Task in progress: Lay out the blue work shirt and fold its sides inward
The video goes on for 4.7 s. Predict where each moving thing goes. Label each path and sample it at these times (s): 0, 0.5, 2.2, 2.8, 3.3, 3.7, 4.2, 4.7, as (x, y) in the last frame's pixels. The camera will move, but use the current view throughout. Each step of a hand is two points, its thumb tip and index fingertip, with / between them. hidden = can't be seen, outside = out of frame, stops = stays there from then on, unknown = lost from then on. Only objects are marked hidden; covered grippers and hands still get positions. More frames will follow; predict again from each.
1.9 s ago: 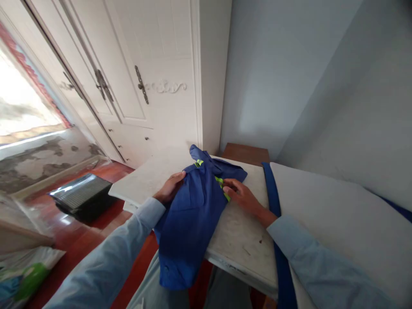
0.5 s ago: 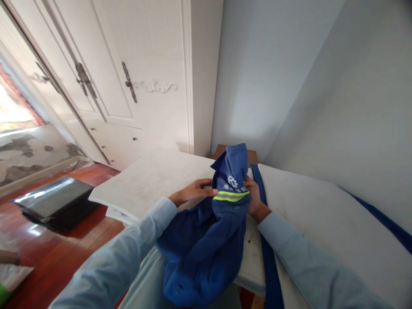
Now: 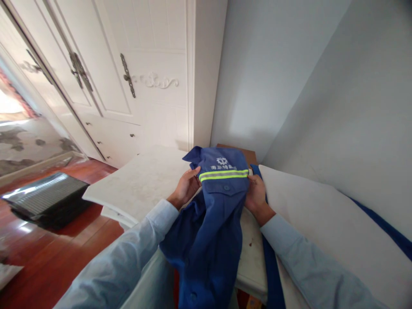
blue work shirt with reflective stripe: (211, 223) (206, 222) (194, 217) (187, 216) (181, 216) (184, 214) (176, 211) (173, 210)
left hand: (203, 168)/(207, 168) (196, 174)/(202, 170) (155, 167)/(152, 172) (154, 178)/(147, 165) unknown
right hand: (245, 176)/(238, 172) (242, 173)/(236, 173) (250, 174)/(251, 173) (253, 170)/(250, 170) (263, 168)/(257, 179) (269, 166)/(274, 163) (219, 207)/(214, 191) (220, 205)/(216, 189)

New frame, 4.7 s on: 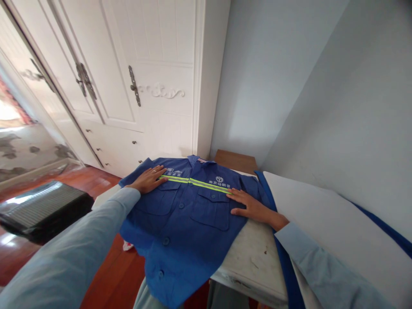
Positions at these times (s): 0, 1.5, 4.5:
blue work shirt with reflective stripe: (182, 219) (179, 219) (183, 231)
left hand: (167, 179)/(167, 170) (184, 193)/(183, 181) (184, 190)/(183, 179)
right hand: (231, 213)/(225, 196) (230, 213)/(226, 200) outside

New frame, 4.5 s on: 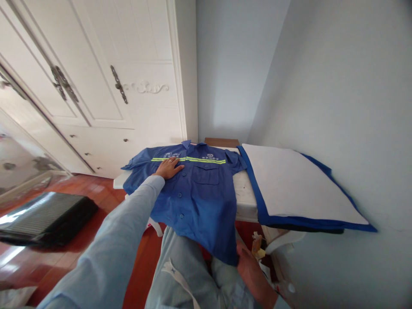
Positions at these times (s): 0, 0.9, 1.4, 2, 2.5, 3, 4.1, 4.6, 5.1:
right hand: (238, 245)/(227, 240) (239, 230)/(237, 223) (232, 171)/(232, 165) (229, 158)/(233, 157) (230, 149)/(231, 150) (252, 153)/(258, 152) unknown

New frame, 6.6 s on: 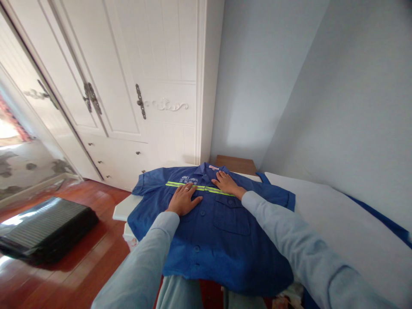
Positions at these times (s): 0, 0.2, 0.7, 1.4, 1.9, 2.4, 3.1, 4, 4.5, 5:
blue work shirt with reflective stripe: (205, 225) (204, 224) (206, 225) (205, 226) (205, 225) (203, 224) (202, 218) (193, 217) stops
left hand: (201, 198)/(197, 187) (201, 196)/(196, 186) (184, 186)/(174, 183) (154, 184)/(140, 190) (178, 178)/(175, 172) (169, 176)/(164, 171) unknown
right hand: (212, 180)/(217, 173) (217, 179)/(222, 173) (228, 181)/(228, 173) (227, 181)/(229, 173) (227, 181)/(229, 174) (226, 180)/(229, 173) (227, 179)/(229, 172) (240, 181)/(242, 176) (255, 183)/(262, 186) (270, 182)/(277, 184)

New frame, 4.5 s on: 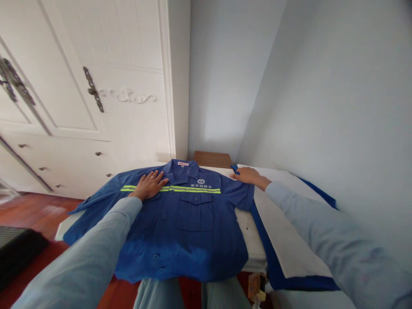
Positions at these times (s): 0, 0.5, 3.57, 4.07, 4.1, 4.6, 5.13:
blue work shirt with reflective stripe: (169, 219) (169, 218) (170, 222) (175, 223) (176, 223) (180, 223) (179, 221)
right hand: (229, 176)/(236, 178) (241, 174)/(247, 175) (255, 187)/(256, 192) (256, 187)/(257, 185) (257, 186)/(258, 184) (260, 191)/(259, 190) (258, 191)/(260, 188)

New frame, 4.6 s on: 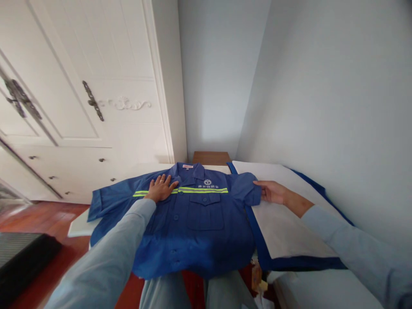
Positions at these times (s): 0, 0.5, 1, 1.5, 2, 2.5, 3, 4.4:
blue work shirt with reflective stripe: (178, 218) (177, 217) (175, 215) (173, 215) stops
left hand: (176, 183)/(171, 178) (226, 193)/(223, 185) (229, 193)/(227, 187) (217, 176)/(219, 173) (220, 185)/(220, 175) (223, 187)/(223, 180) (231, 183)/(229, 177) (229, 180)/(224, 173)
right hand: (251, 184)/(251, 183) (250, 184)/(251, 182) (232, 187)/(228, 181) (222, 201)/(215, 186) (231, 203)/(222, 193) (241, 215)/(235, 212) (238, 216)/(230, 209) (241, 203)/(240, 206)

